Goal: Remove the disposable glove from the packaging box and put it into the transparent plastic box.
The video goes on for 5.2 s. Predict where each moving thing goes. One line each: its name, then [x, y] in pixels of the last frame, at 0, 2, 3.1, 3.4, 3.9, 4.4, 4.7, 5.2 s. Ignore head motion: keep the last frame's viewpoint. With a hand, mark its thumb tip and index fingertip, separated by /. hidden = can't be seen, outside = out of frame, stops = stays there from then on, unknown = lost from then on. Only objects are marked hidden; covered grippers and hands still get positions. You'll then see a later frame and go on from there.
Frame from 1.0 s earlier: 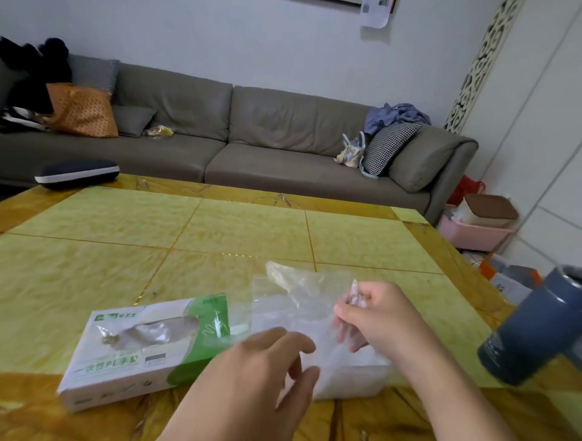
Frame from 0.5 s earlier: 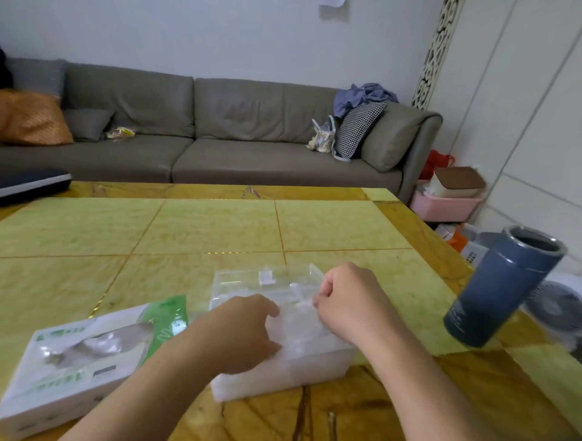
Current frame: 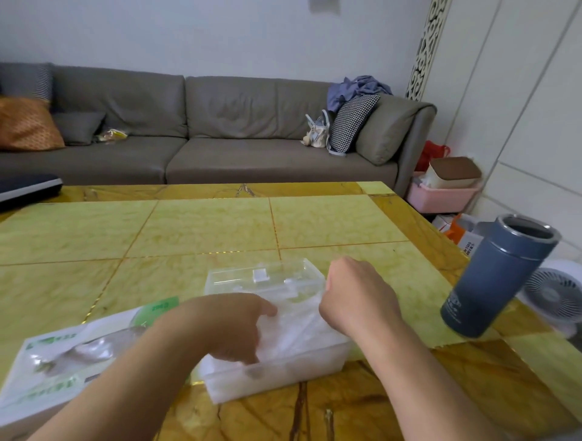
clear disposable glove: [291, 327] [284, 339] hidden hidden hidden hidden hidden hidden
clear disposable glove: [91, 349] [91, 349] [114, 345] [120, 343] [102, 337] [107, 301] [130, 330] [188, 340]
left hand: [259, 367]/[279, 309] [259, 326]/[254, 331] [130, 308]/[133, 311] [95, 327]/[101, 334] [69, 287]/[78, 305] [49, 263]/[83, 284] [105, 282]/[123, 308] [134, 295]/[145, 312]
right hand: [348, 299]/[341, 293] [296, 349]/[308, 334] [223, 344]/[187, 317] [169, 418]/[141, 388] [157, 389]/[122, 363] [151, 360]/[129, 365] [153, 295]/[182, 238] [217, 283]/[209, 303]

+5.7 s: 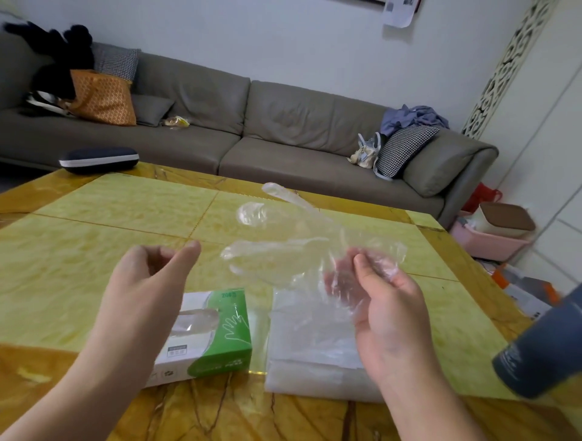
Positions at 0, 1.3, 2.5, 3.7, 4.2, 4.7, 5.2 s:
clear disposable glove: [305, 252] [287, 255] [349, 340] [336, 346] [333, 347] [339, 334] [342, 340]
left hand: [199, 240]/[192, 266] [289, 324]/[295, 324] [342, 368]/[342, 319] [321, 364]/[315, 325] [319, 363]/[311, 331] [339, 353]/[339, 350] [318, 345]/[312, 337]
right hand: [355, 261]/[349, 253] [341, 268]/[328, 276] [385, 311]/[399, 322] [352, 373]/[374, 362] [369, 366]/[364, 346] [352, 348]/[358, 316] [351, 347]/[365, 309]

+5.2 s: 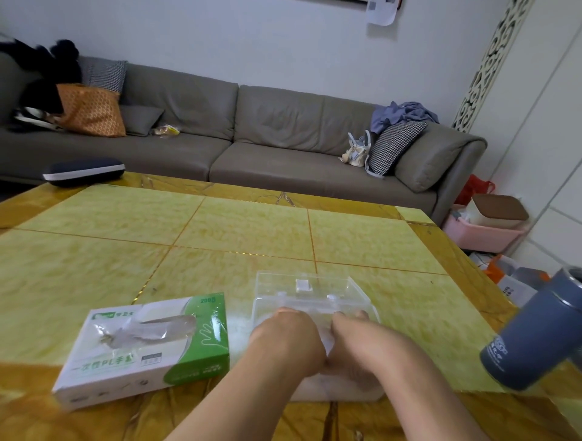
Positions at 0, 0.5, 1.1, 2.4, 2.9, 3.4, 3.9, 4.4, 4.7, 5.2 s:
clear disposable glove: [147, 330] [147, 330] [171, 330] [221, 317] [234, 358] [229, 339] [222, 318] [227, 329] [243, 341] [237, 355]
left hand: [298, 346]/[294, 339] [273, 343]/[296, 327] [159, 320]/[161, 319] [192, 276]/[190, 309] [244, 310]/[239, 324] [216, 274]/[223, 293] [191, 262]/[197, 279] [208, 271]/[199, 302] [221, 281]/[224, 284] [214, 276]/[213, 288]
right hand: [331, 347]/[348, 308] [316, 335]/[334, 326] [205, 406]/[181, 342] [278, 269]/[271, 281] [243, 276]/[249, 287] [256, 295]/[270, 313] [277, 291]/[279, 300] [266, 289]/[278, 272] [292, 281]/[291, 292] [263, 315]/[267, 318]

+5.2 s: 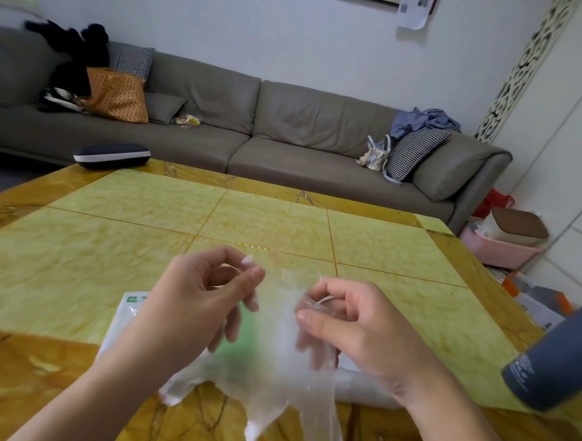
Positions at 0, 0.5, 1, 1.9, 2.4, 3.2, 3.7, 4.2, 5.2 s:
clear disposable glove: [273, 350] [305, 365] [347, 306] [354, 347] [338, 351] [341, 352] [348, 350] [346, 349] hidden
left hand: [258, 271]/[255, 283] [289, 323]/[280, 326] [360, 282]/[370, 278] [339, 364]/[346, 340] [320, 354]/[346, 336] [329, 371]/[313, 302] [338, 339]/[344, 322] [333, 356]/[310, 330] [174, 324]/[181, 341]
right hand: [302, 313]/[305, 316] [319, 310]/[322, 319] [391, 300]/[388, 318] [387, 326]/[379, 314] [370, 375]/[360, 351] [355, 377]/[344, 325] [362, 364]/[349, 331] [347, 367]/[347, 329] [234, 375]/[219, 365]

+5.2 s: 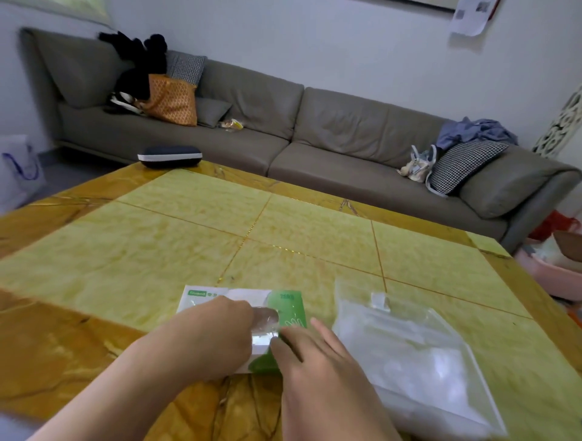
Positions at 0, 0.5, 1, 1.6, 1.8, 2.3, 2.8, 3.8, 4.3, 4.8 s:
clear disposable glove: [262, 320] [270, 322] [265, 264] [333, 354] [357, 351] [354, 341] [355, 327] [362, 325] [361, 314] [386, 302]
left hand: [237, 327]/[247, 346] [249, 307]/[246, 324] [248, 235]/[252, 251] [336, 308]/[320, 336] [358, 335]/[341, 335] [309, 283]/[319, 303] [313, 277]/[309, 282] [313, 279]/[315, 283] [314, 271]/[301, 275] [373, 300]/[349, 283]
right hand: [298, 387]/[277, 373] [297, 428]/[273, 383] [294, 391]/[272, 342] [365, 317]/[364, 269] [388, 292]/[381, 311] [389, 291]/[378, 312] [402, 288]/[386, 310] [420, 290]/[400, 309] [416, 294]/[402, 315] [443, 292]/[427, 302]

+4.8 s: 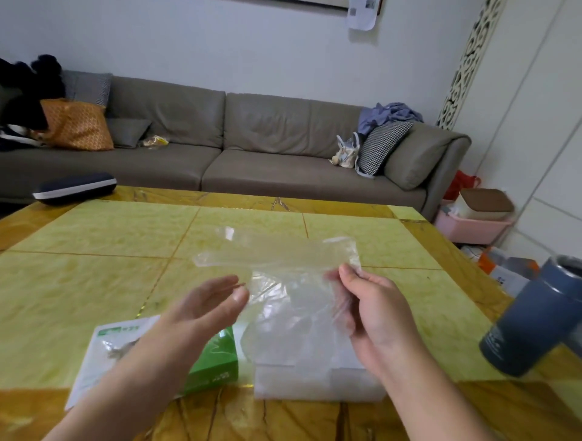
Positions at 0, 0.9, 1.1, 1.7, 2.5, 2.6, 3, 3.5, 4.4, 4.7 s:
clear disposable glove: [291, 291] [345, 338] [347, 341] [332, 348] [331, 354] [335, 352] [337, 353] [335, 358] [321, 359] [308, 347]
left hand: [256, 296]/[251, 282] [346, 356]/[338, 312] [344, 363]/[334, 318] [331, 365]/[340, 338] [314, 366]/[297, 347] [314, 363]/[304, 355] [318, 335]/[320, 321] [315, 362]/[311, 350] [281, 367]/[284, 359] [251, 331]/[283, 319]
right hand: [339, 269]/[324, 282] [381, 329]/[379, 339] [390, 326]/[394, 328] [340, 348]/[352, 348] [346, 376]/[358, 361] [341, 376]/[362, 365] [330, 373]/[350, 366] [340, 372]/[344, 350] [333, 375]/[348, 360] [351, 334]/[336, 328]

